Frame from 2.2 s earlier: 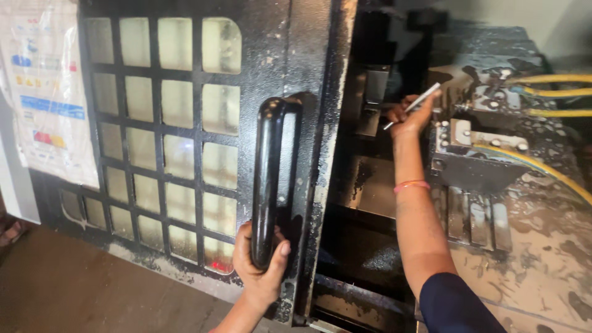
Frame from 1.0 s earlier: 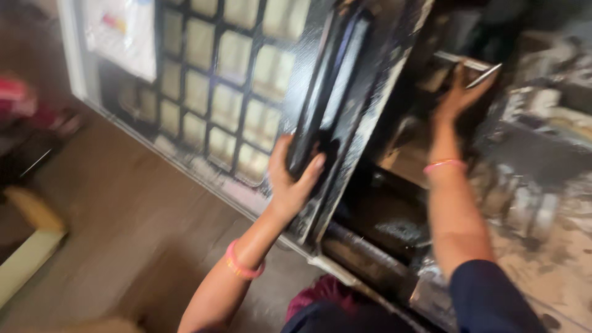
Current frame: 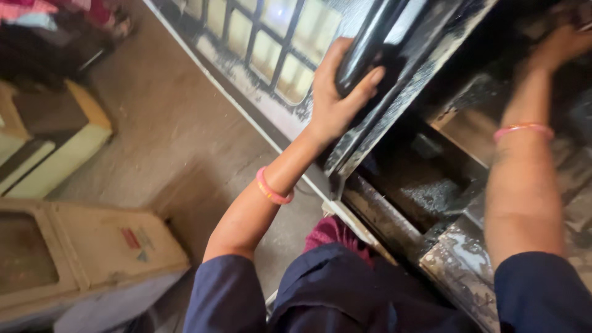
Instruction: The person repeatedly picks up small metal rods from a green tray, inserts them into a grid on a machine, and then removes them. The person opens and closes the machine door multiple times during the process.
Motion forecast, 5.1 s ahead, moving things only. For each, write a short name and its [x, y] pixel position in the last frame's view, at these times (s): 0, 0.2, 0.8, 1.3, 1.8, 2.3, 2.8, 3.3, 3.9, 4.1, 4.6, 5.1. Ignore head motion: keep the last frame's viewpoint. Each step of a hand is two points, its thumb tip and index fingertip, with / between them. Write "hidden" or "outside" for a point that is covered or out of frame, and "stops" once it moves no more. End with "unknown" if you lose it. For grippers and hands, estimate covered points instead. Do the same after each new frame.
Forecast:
black sliding machine door with grid window: [296, 46] [282, 29] outside outside outside outside [409, 7] [563, 102] outside [521, 195] [457, 284] [457, 284]
left hand: [380, 74]/[370, 53] [375, 78]/[365, 57] [364, 79]/[354, 63] [362, 98]/[351, 78] [373, 99]/[363, 78] [425, 85]/[414, 66] outside outside outside outside outside [338, 252]/[349, 245]

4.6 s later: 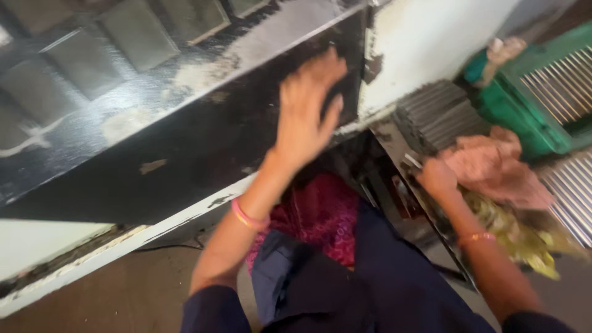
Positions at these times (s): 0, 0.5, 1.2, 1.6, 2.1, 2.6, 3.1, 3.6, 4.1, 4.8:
small metal rod: [415, 163] [395, 155] [242, 174] [231, 176] [239, 164] [249, 158] [270, 141] [348, 147] [428, 152] [466, 151]
small metal snap gauge: hidden hidden [243, 184] [224, 182] [224, 174] [237, 169] [246, 157] [312, 120] [428, 140] [409, 159]
left hand: [335, 101]/[335, 68] [238, 203]/[236, 192] [241, 167]/[249, 166] [227, 157]/[236, 168] [226, 150]/[238, 161] [236, 139]/[248, 153] [236, 130]/[262, 128] [320, 108]/[318, 110] [431, 142]/[419, 135] [417, 153]/[421, 159]
right hand: [414, 170]/[422, 166] [389, 167]/[400, 158] [244, 184]/[240, 170] [238, 178]/[233, 174] [248, 168]/[246, 166] [253, 159]/[266, 167] [274, 140]/[284, 152] [327, 125]/[324, 127] [432, 151]/[425, 165] [467, 165]/[470, 155]

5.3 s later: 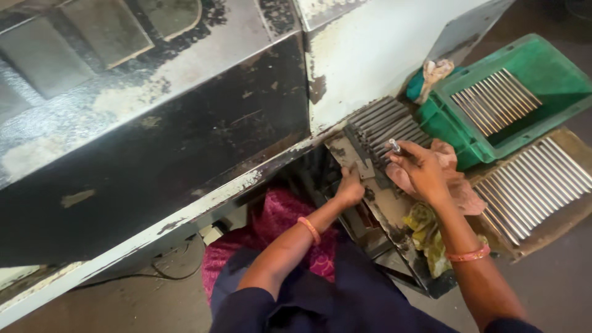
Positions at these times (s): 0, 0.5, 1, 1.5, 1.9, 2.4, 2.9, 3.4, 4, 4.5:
small metal rod: [398, 148] [355, 120] [269, 118] [240, 169] [244, 155] [250, 138] [262, 145] [267, 167] [463, 94] [501, 99]
left hand: [368, 179]/[361, 154] [330, 153]/[333, 134] [255, 161]/[251, 150] [242, 186]/[229, 162] [234, 180]/[233, 160] [118, 185]/[158, 117] [111, 216]/[169, 123] [258, 173]/[264, 149] [232, 173]/[250, 175] [190, 182]/[196, 173]
right hand: [395, 159]/[392, 146] [366, 107]/[354, 105] [257, 141]/[249, 133] [246, 147]/[216, 145] [252, 140]/[212, 136] [257, 149]/[245, 139] [261, 141]/[239, 130] [257, 153]/[248, 144] [455, 96]/[456, 84] [498, 105]/[493, 91]

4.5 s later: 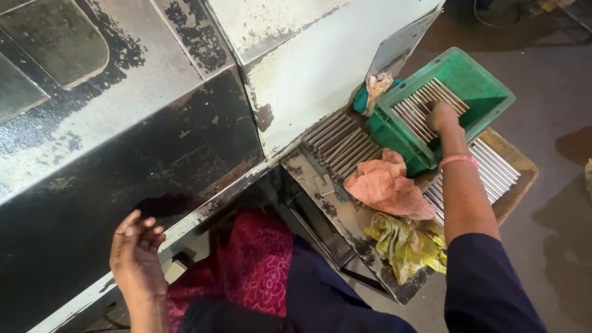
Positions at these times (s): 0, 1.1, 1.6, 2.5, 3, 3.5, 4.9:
small metal rod: hidden hidden [331, 141] [167, 211] [80, 168] [107, 180] [98, 209]
left hand: [129, 229]/[136, 216] [124, 268]/[121, 256] [164, 243]/[173, 229] [90, 253]/[127, 226] [15, 208]/[19, 194] [41, 220]/[66, 209] outside
right hand: [430, 112]/[424, 100] [362, 141]/[353, 133] [344, 148]/[338, 140] [205, 184]/[185, 174] [60, 177]/[29, 182] [76, 210]/[73, 236] [60, 232]/[41, 226]

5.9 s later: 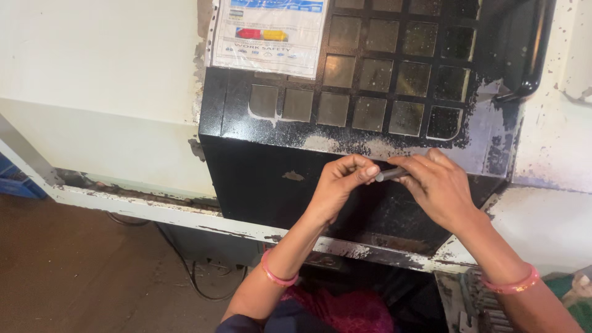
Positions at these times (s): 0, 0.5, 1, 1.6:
small metal rod: [393, 173] [431, 112] [447, 39] [428, 33]
left hand: [373, 168]/[375, 172] [397, 136]/[393, 152] [389, 69]/[379, 29] [398, 46]/[379, 6]
right hand: [399, 182]/[393, 161] [419, 124]/[416, 120] [440, 47]/[456, 36] [425, 46]/[437, 19]

